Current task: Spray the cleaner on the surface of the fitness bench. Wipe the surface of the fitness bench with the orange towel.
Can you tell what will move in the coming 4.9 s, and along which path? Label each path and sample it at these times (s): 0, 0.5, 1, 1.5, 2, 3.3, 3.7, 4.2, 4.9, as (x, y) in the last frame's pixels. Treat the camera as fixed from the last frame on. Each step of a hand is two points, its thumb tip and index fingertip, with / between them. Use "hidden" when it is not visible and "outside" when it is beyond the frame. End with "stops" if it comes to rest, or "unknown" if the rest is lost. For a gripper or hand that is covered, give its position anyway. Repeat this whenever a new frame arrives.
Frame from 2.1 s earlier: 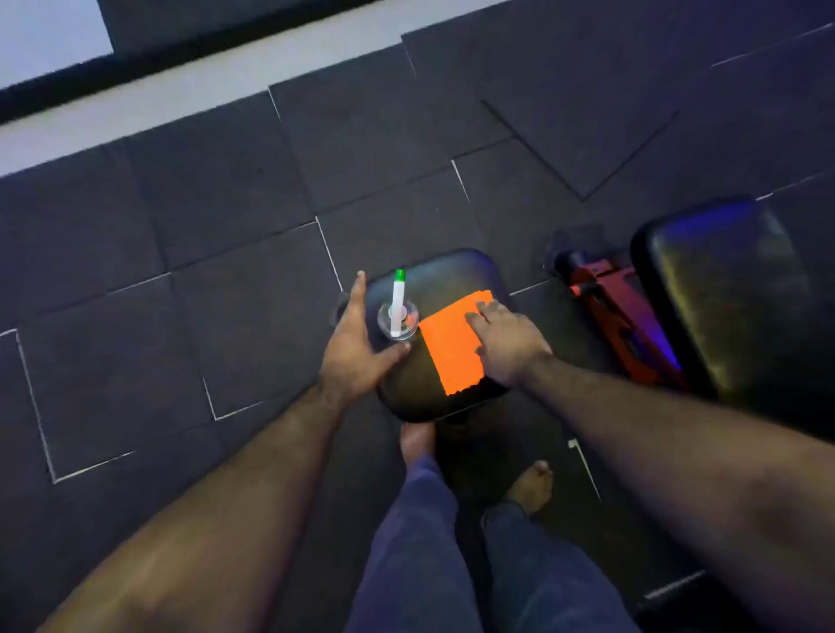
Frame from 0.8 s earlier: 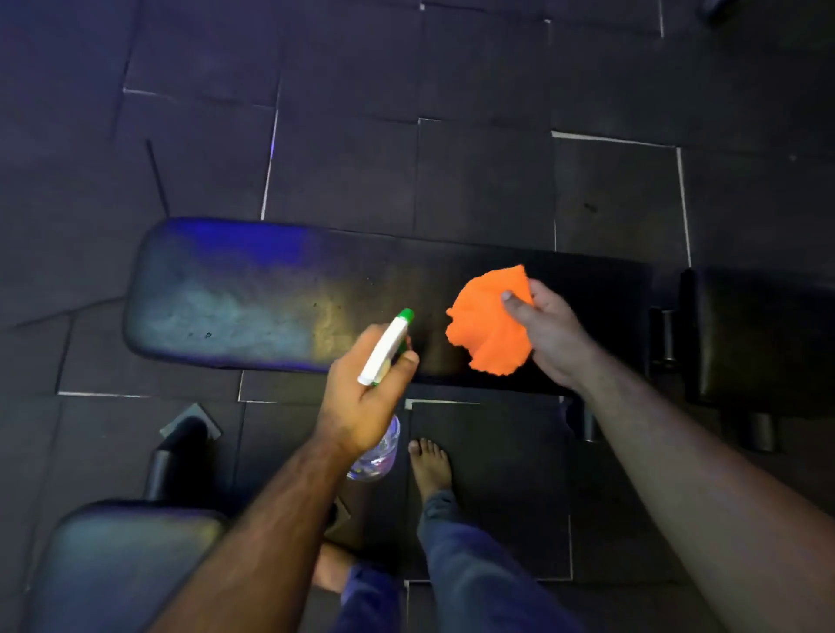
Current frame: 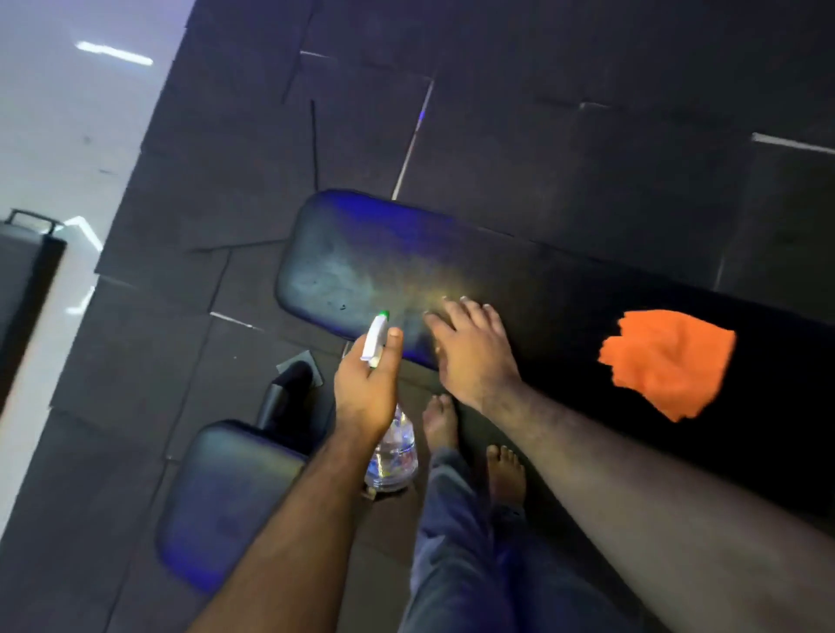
clear spray bottle with white and green nozzle: (386, 420) (308, 360) (349, 283) (348, 410) (439, 315) (566, 352) (697, 307) (680, 316) (680, 316)
orange towel: (669, 362) (669, 362) (669, 362) (669, 362) (669, 362) (675, 368) (759, 427) (646, 420) (294, 276)
left hand: (395, 330)/(393, 318) (308, 276)/(306, 279) (377, 212)/(365, 224) (377, 331)/(364, 345) (480, 256)/(451, 272) (653, 284)/(623, 298) (824, 270)/(760, 249) (591, 367)/(634, 301) (296, 303)/(286, 276)
right hand: (440, 354)/(426, 314) (416, 343)/(409, 298) (425, 343)/(420, 302) (457, 359)/(454, 318) (536, 363)/(537, 331) (709, 379)/(712, 361) (767, 450)/(783, 424) (663, 443)/(645, 412) (424, 302)/(438, 258)

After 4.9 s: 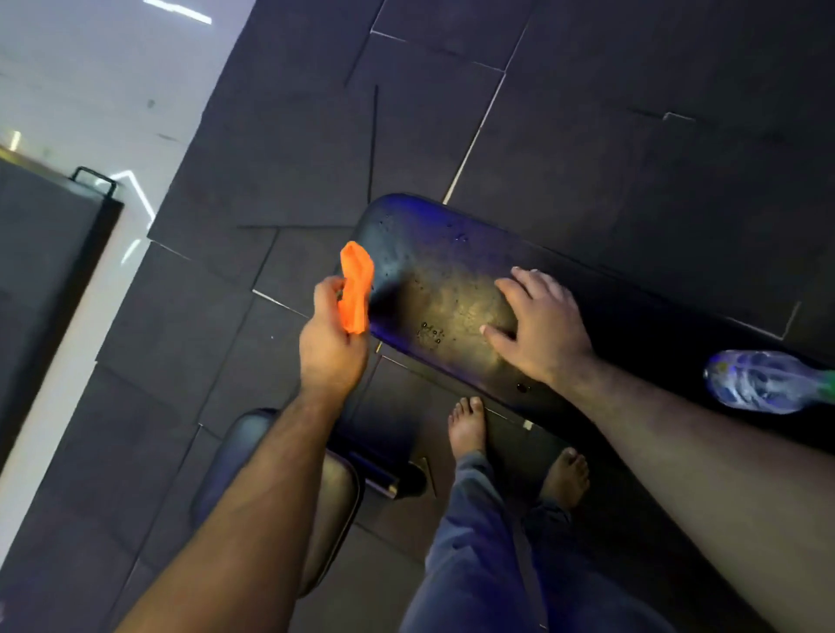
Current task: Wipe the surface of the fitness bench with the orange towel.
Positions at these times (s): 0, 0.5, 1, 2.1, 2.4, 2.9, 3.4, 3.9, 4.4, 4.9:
orange towel: (355, 288) (391, 290) (386, 285) (457, 277) (460, 242) (438, 319) (474, 326) (562, 385) (642, 360) (625, 368)
left hand: (355, 318)/(348, 288) (435, 307)/(402, 250) (416, 294)/(396, 251) (485, 304)/(486, 255) (506, 238)/(483, 201) (461, 336)/(456, 288) (493, 353)/(497, 302) (569, 433)/(603, 392) (675, 403)/(690, 349) (664, 403)/(678, 350)
right hand: (484, 329)/(502, 282) (485, 342)/(498, 286) (488, 343)/(501, 288) (575, 381)/(607, 339) (576, 380)/(607, 340) (577, 384)/(608, 342) (595, 407)/(629, 363) (649, 472)/(700, 436) (660, 474)/(704, 438) (705, 490)/(757, 468)

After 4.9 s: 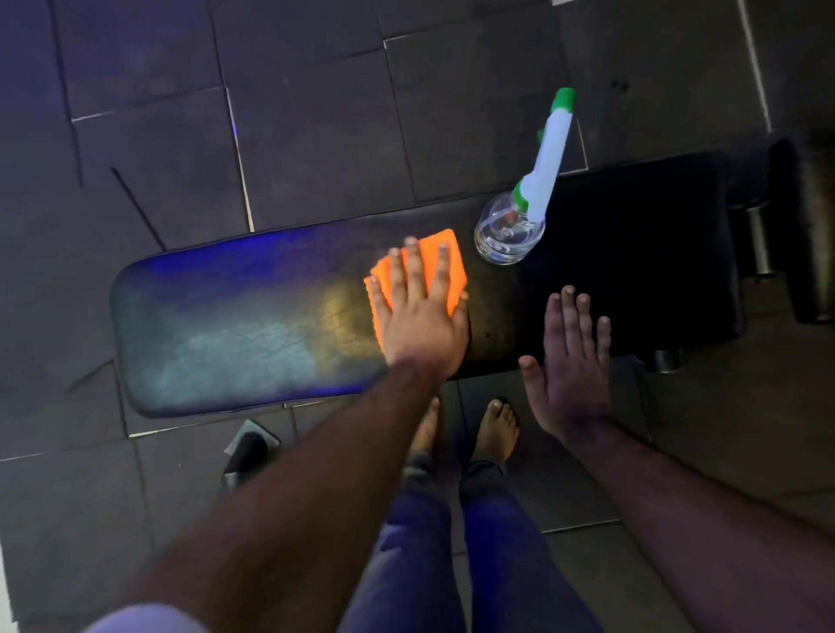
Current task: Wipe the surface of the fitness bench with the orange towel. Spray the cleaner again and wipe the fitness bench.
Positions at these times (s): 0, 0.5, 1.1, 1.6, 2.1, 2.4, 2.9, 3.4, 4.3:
clear spray bottle with white and green nozzle: (519, 209) (519, 209) (577, 360) (621, 442) (734, 420) (738, 313) (617, 320) (568, 259) (266, 267)
orange towel: (417, 288) (404, 289) (401, 294) (404, 296) (404, 296) (404, 296) (404, 296) (404, 296) (403, 304)
left hand: (462, 297)/(442, 245) (431, 322)/(433, 266) (470, 281)/(452, 231) (535, 295)/(530, 237) (558, 287)/(542, 248) (560, 273)/(542, 246) (409, 273)/(407, 267) (552, 349)/(508, 249) (318, 279)/(258, 263)
right hand: (525, 348)/(561, 298) (535, 249)/(606, 215) (566, 317)/(567, 286) (614, 372)/(619, 393) (743, 340)/(726, 331) (724, 242)/(706, 251) (578, 255)/(575, 264) (572, 191)/(567, 184) (377, 327)/(377, 266)

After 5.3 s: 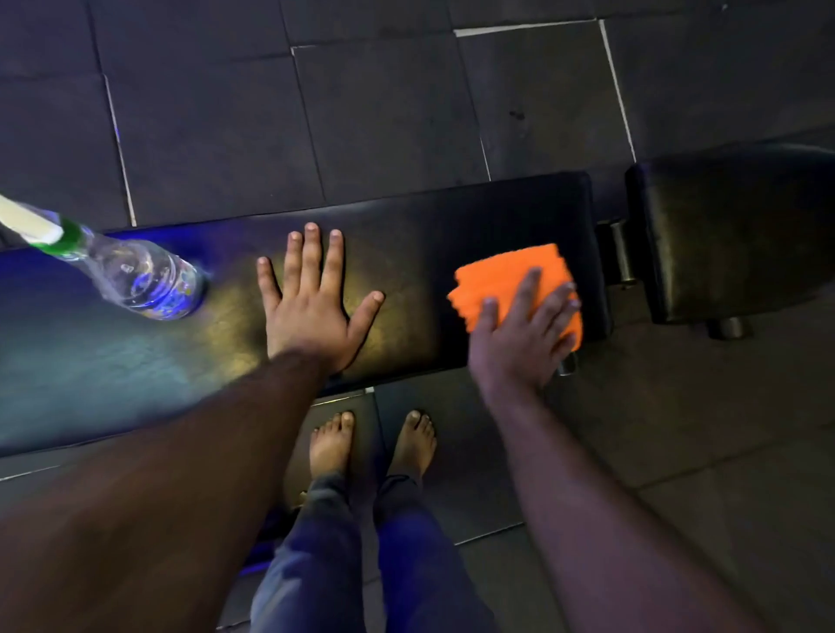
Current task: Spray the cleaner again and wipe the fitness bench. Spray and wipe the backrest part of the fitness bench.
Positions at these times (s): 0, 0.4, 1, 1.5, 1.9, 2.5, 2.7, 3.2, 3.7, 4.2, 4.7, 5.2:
clear spray bottle with white and green nozzle: (111, 265) (111, 265) (111, 265) (111, 265) (111, 265) (111, 265) (111, 265) (105, 253) (324, 271) (631, 245) (636, 233) (703, 185)
orange towel: (517, 300) (549, 305) (559, 250) (489, 252) (393, 242) (375, 283) (368, 299) (371, 296) (386, 288) stops
left hand: (372, 288)/(327, 231) (370, 288)/(325, 231) (369, 290)/(324, 231) (367, 290)/(324, 232) (356, 289)/(305, 234) (293, 274)/(287, 243) (203, 302)/(190, 320) (84, 207)/outside (389, 189)/(380, 209) (716, 200)/(689, 205) (715, 194)/(668, 206) (780, 167)/(734, 181)
right hand: (493, 304)/(542, 277) (532, 307)/(575, 285) (544, 254)/(579, 228) (468, 269)/(481, 222) (365, 263)/(363, 212) (344, 317)/(332, 264) (351, 325)/(361, 281) (344, 342)/(348, 309) (462, 342)/(456, 295) (705, 295)/(727, 241) (679, 304)/(708, 250) (715, 297)/(741, 252)

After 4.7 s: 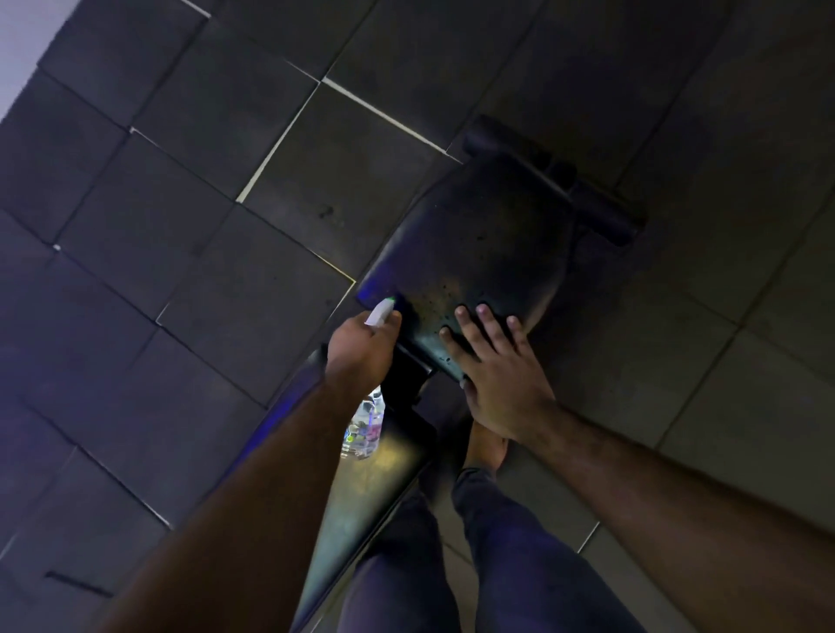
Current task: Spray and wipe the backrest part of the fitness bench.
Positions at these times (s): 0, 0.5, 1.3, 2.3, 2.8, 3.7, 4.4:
clear spray bottle with white and green nozzle: (368, 389) (375, 323) (486, 265) (409, 342) (180, 568) outside outside
orange towel: (243, 578) (243, 578) (243, 578) (243, 578) (243, 578) (230, 599) (381, 392)
left hand: (396, 309)/(393, 319) (419, 251)/(414, 266) (556, 216)/(518, 226) (447, 296)/(424, 308) (198, 493)/(214, 498) outside (308, 423)/(316, 432)
right hand: (467, 381)/(447, 326) (479, 364)/(465, 317) (510, 373)/(500, 330) (505, 384)/(499, 346) (347, 501)/(330, 481) (230, 577)/(225, 574) (389, 392)/(370, 367)

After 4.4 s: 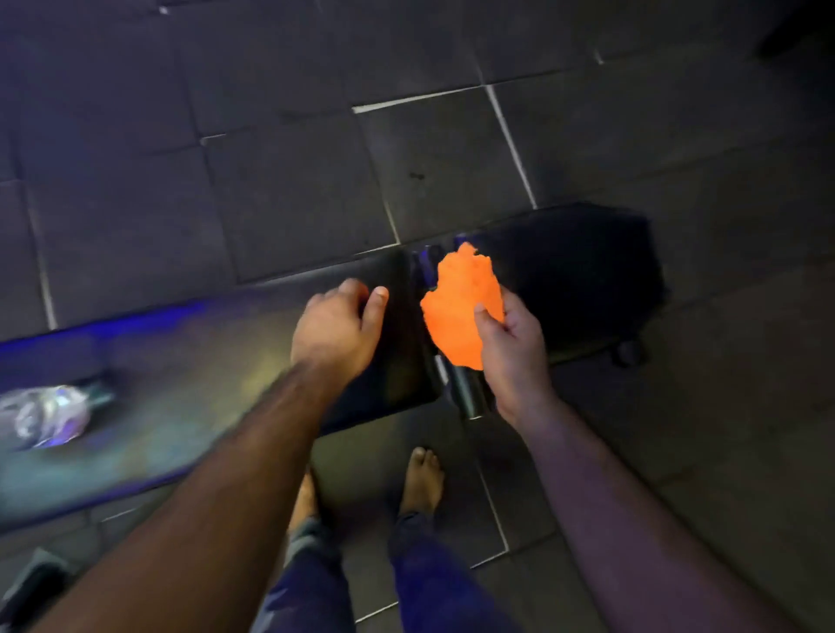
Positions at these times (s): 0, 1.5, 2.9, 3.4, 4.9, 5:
orange towel: (463, 307) (575, 288) (605, 232) (567, 231) (542, 322) (584, 296)
left hand: (379, 289)/(364, 306) (420, 312)/(396, 260) (483, 349)/(488, 280) (483, 341)/(489, 279) (470, 294)/(454, 242) (479, 312)/(468, 252)
right hand: (475, 310)/(472, 281) (548, 297)/(586, 265) (593, 218)/(604, 191) (549, 226)/(554, 197) (528, 337)/(530, 297) (566, 304)/(583, 267)

